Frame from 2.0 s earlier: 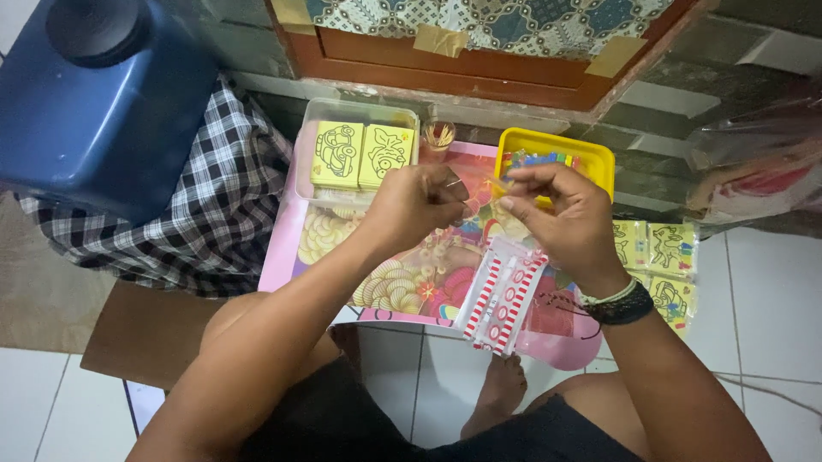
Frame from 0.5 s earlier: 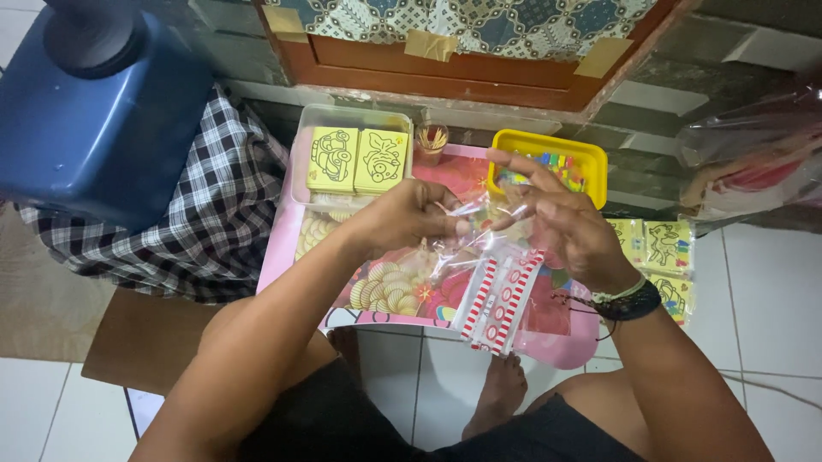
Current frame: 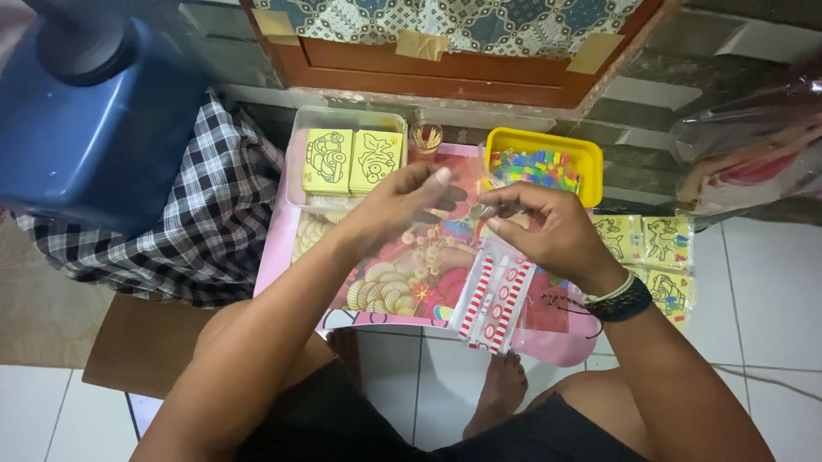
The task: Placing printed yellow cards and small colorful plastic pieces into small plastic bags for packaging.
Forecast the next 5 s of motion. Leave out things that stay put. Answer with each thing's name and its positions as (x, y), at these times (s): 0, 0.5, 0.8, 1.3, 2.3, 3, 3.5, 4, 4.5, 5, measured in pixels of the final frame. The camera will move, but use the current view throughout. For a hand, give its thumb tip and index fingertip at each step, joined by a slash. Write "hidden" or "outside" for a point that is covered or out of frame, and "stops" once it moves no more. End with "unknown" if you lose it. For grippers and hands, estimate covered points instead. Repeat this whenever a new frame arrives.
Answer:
small clear plastic bag: (456, 221) (458, 237) (451, 241) (403, 215) hidden hidden hidden hidden hidden (419, 226)
yellow card with fish drawing: (376, 160) (376, 160) (376, 160) (376, 160) (376, 160) (376, 160) (383, 148) (374, 157) (457, 158) (497, 139)
left hand: (445, 172)/(453, 180) (449, 230)/(476, 191) (445, 246)/(443, 234) (401, 206)/(404, 205) (274, 168)/(278, 162) (287, 169)/(287, 165) (290, 171)/(292, 166) (289, 166)/(291, 163) (313, 179)/(323, 172) (405, 211)/(415, 205)
right hand: (495, 228)/(483, 204) (478, 244)/(474, 228) (474, 238)/(469, 233) (451, 215)/(443, 209) (385, 175)/(388, 153) (380, 175)/(387, 147) (384, 179)/(389, 151) (388, 151)/(382, 142) (505, 173)/(476, 143) (535, 148)/(542, 140)

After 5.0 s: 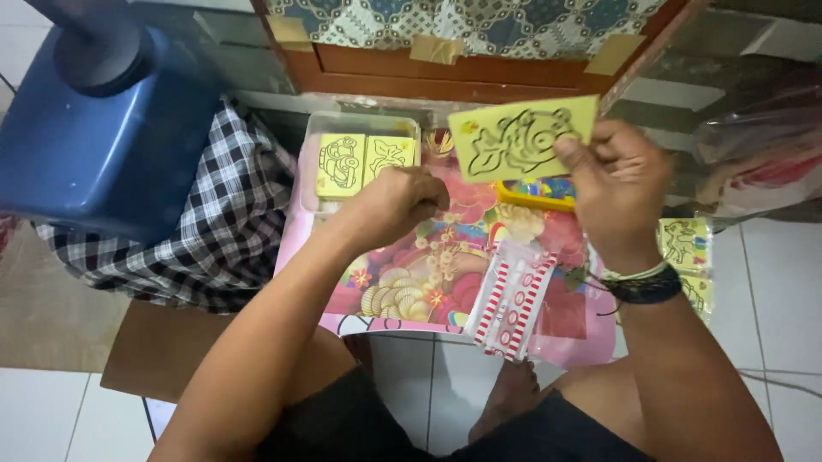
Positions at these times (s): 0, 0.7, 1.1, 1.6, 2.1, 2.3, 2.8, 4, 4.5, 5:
small clear plastic bag: (443, 228) (442, 222) (449, 235) (453, 237) (453, 240) (451, 238) (451, 242) (464, 241) (461, 235) (457, 235)
yellow card with fish drawing: (523, 139) (498, 180) (475, 210) (475, 212) (472, 219) (485, 197) (487, 197) (547, 166) (527, 171) (567, 137)
left hand: (429, 214)/(438, 208) (439, 209)/(450, 132) (455, 227)/(466, 181) (450, 234)/(467, 170) (465, 231)/(466, 166) (457, 229)/(460, 209) (460, 225)/(464, 211) (454, 232)/(482, 195) (463, 233)/(485, 211) (461, 210)/(471, 197)
right hand: (561, 147)/(569, 139) (532, 169)/(531, 171) (503, 191)/(498, 195) (509, 189)/(501, 194) (488, 206)/(482, 189) (513, 188)/(509, 164) (523, 173)/(527, 172) (596, 155)/(603, 149) (577, 158)/(585, 149) (622, 139)/(633, 134)

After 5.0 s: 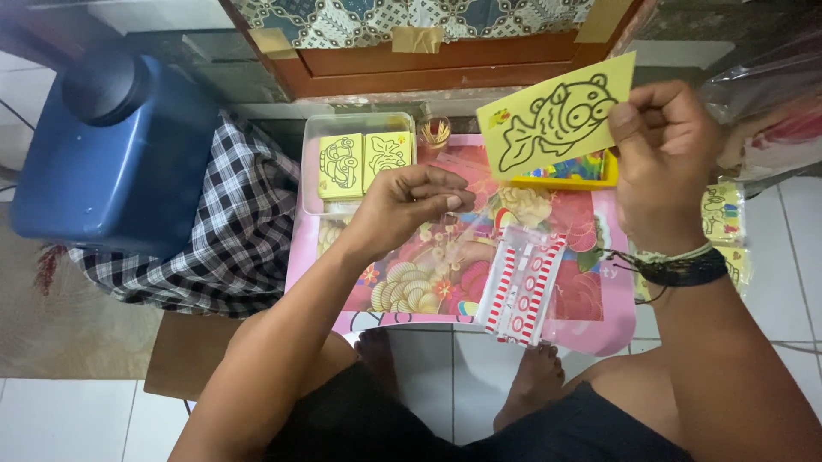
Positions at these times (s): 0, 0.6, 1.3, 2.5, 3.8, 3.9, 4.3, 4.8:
small clear plastic bag: (452, 228) (455, 229) (459, 232) (453, 234) (455, 237) (453, 238) (437, 224) (434, 214)
yellow card with fish drawing: (556, 117) (514, 160) (491, 195) (474, 208) (454, 245) (450, 247) (434, 232) (431, 222)
left hand: (454, 203)/(462, 189) (455, 207)/(459, 185) (456, 223)/(475, 185) (457, 219)/(470, 170) (447, 228)/(468, 176) (444, 232)/(468, 190) (425, 217)/(441, 195) (424, 212)/(434, 184)
right hand: (615, 113)/(626, 107) (564, 135)/(572, 134) (523, 166)/(523, 167) (508, 186)/(507, 183) (482, 217)/(472, 205) (478, 222)/(472, 215) (543, 160)/(541, 154) (565, 162)/(540, 134)

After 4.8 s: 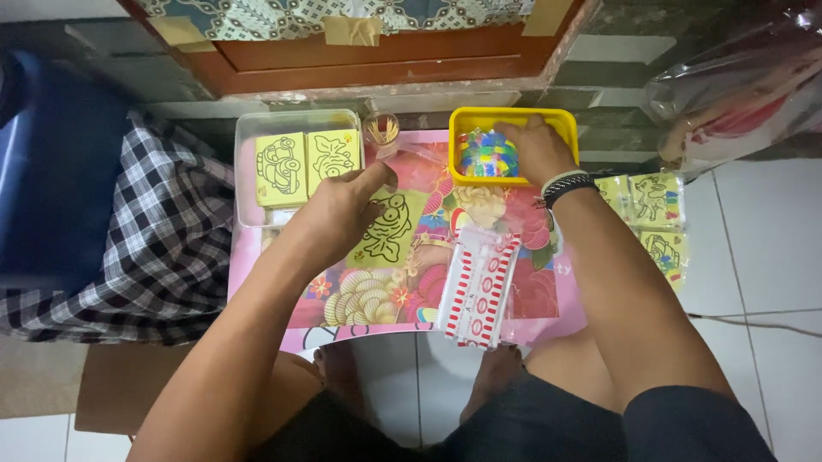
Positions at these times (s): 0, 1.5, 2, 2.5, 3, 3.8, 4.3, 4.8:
small clear plastic bag: (389, 218) (396, 249) (400, 253) (401, 243) (418, 201) (439, 181) (446, 175) (418, 169)
yellow card with fish drawing: (387, 227) (395, 257) (395, 263) (396, 252) (410, 208) (424, 190) (427, 186) (401, 179)
small packet of colorful pieces: hidden (433, 210) (412, 253) hidden hidden hidden (426, 204) (398, 199)
left hand: (379, 216)/(388, 186) (391, 241)/(414, 211) (408, 245)/(409, 237) (407, 231)/(402, 223) (408, 233)/(397, 136) (412, 232)/(396, 150) (425, 229)/(402, 142) (402, 221)/(370, 139)
right hand: (524, 154)/(498, 125) (429, 215)/(412, 214) (436, 231)/(429, 235) (419, 236)/(429, 234) (436, 220)/(437, 221) (462, 172)/(464, 179) (459, 171)/(458, 187) (435, 165)/(436, 168)

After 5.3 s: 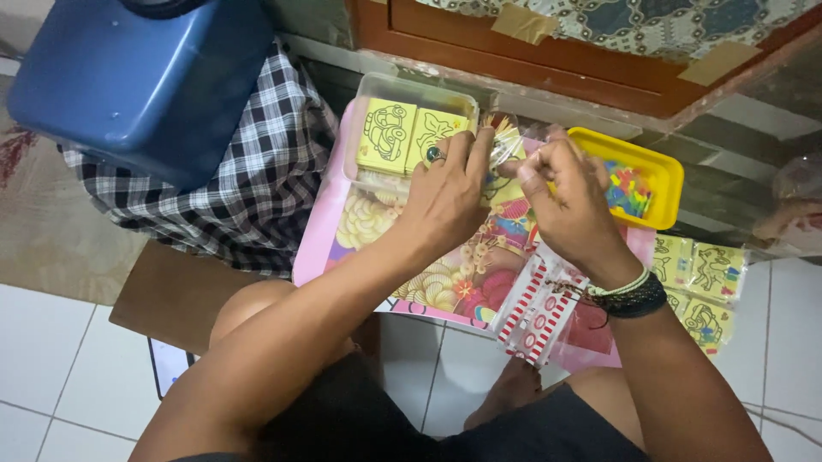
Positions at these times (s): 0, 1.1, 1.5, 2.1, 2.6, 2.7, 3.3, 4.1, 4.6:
small clear plastic bag: (501, 164) (454, 87) (446, 78) (474, 98) (553, 188) (556, 197) (570, 201) (551, 164) (572, 169)
yellow card with fish drawing: (496, 187) (427, 100) (420, 91) (446, 107) (536, 189) (539, 202) (552, 198) (526, 163) (552, 182)
small packet of colorful pieces: hidden (418, 107) (408, 102) (435, 115) (478, 151) (490, 162) (544, 207) (522, 173) (548, 195)
wooden toothpick: hidden hidden hidden (584, 101) (563, 178) hidden hidden hidden hidden
left hand: (476, 207)/(485, 124) (411, 146)/(408, 55) (405, 137)/(399, 46) (423, 140)/(433, 68) (499, 205)/(546, 141) (510, 220)/(561, 156) (532, 198)/(527, 193) (500, 169)/(490, 161) (522, 184)/(507, 151)
right hand: (522, 167)/(528, 176) (493, 124)/(514, 70) (504, 113)/(511, 123) (598, 103)/(605, 91) (541, 198)/(549, 180) (541, 206)/(548, 188) (563, 210)/(562, 196) (640, 174)/(647, 152) (612, 174)/(607, 172)

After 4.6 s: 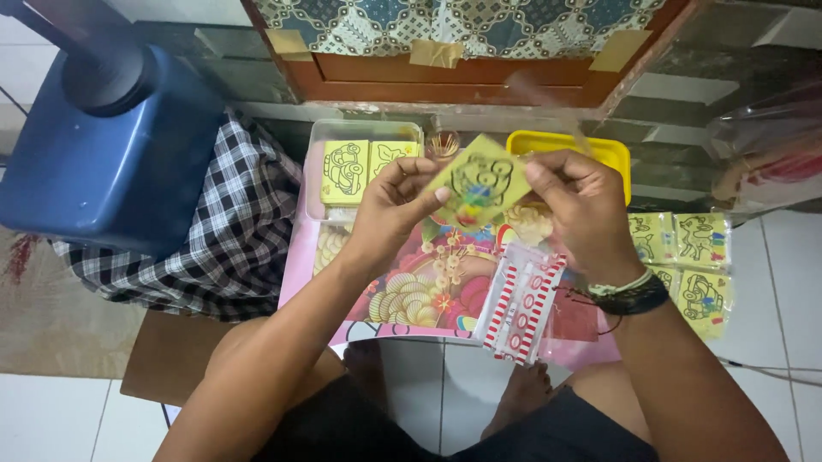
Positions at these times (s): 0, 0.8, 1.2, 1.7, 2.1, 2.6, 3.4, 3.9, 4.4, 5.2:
small clear plastic bag: (493, 169) (466, 215) (468, 215) (461, 207) (458, 219) (459, 219) (571, 204) (737, 261) (673, 293) (684, 291)
yellow card with fish drawing: (479, 184) (465, 233) (467, 231) (460, 219) (457, 222) (458, 221) (571, 204) (737, 261) (673, 293) (684, 291)
small packet of colorful pieces: (478, 196) (469, 239) (472, 237) (462, 225) (460, 227) (463, 223) (572, 220) (728, 274) (667, 299) hidden
left hand: (451, 191)/(435, 164) (435, 188)/(413, 123) (451, 210)/(467, 187) (446, 196)/(454, 173) (444, 214)/(451, 189) (438, 209)/(442, 199) (480, 184)/(478, 184) (443, 160)/(438, 176) (263, 172)/(244, 172) (379, 166)/(376, 180)
right hand: (529, 167)/(526, 166) (504, 186)/(500, 186) (513, 182)/(506, 188) (495, 202)/(512, 139) (495, 209)/(489, 188) (500, 201)/(495, 202) (588, 191)/(592, 192) (754, 255)/(764, 254) (692, 296)/(686, 290) (704, 273)/(706, 274)

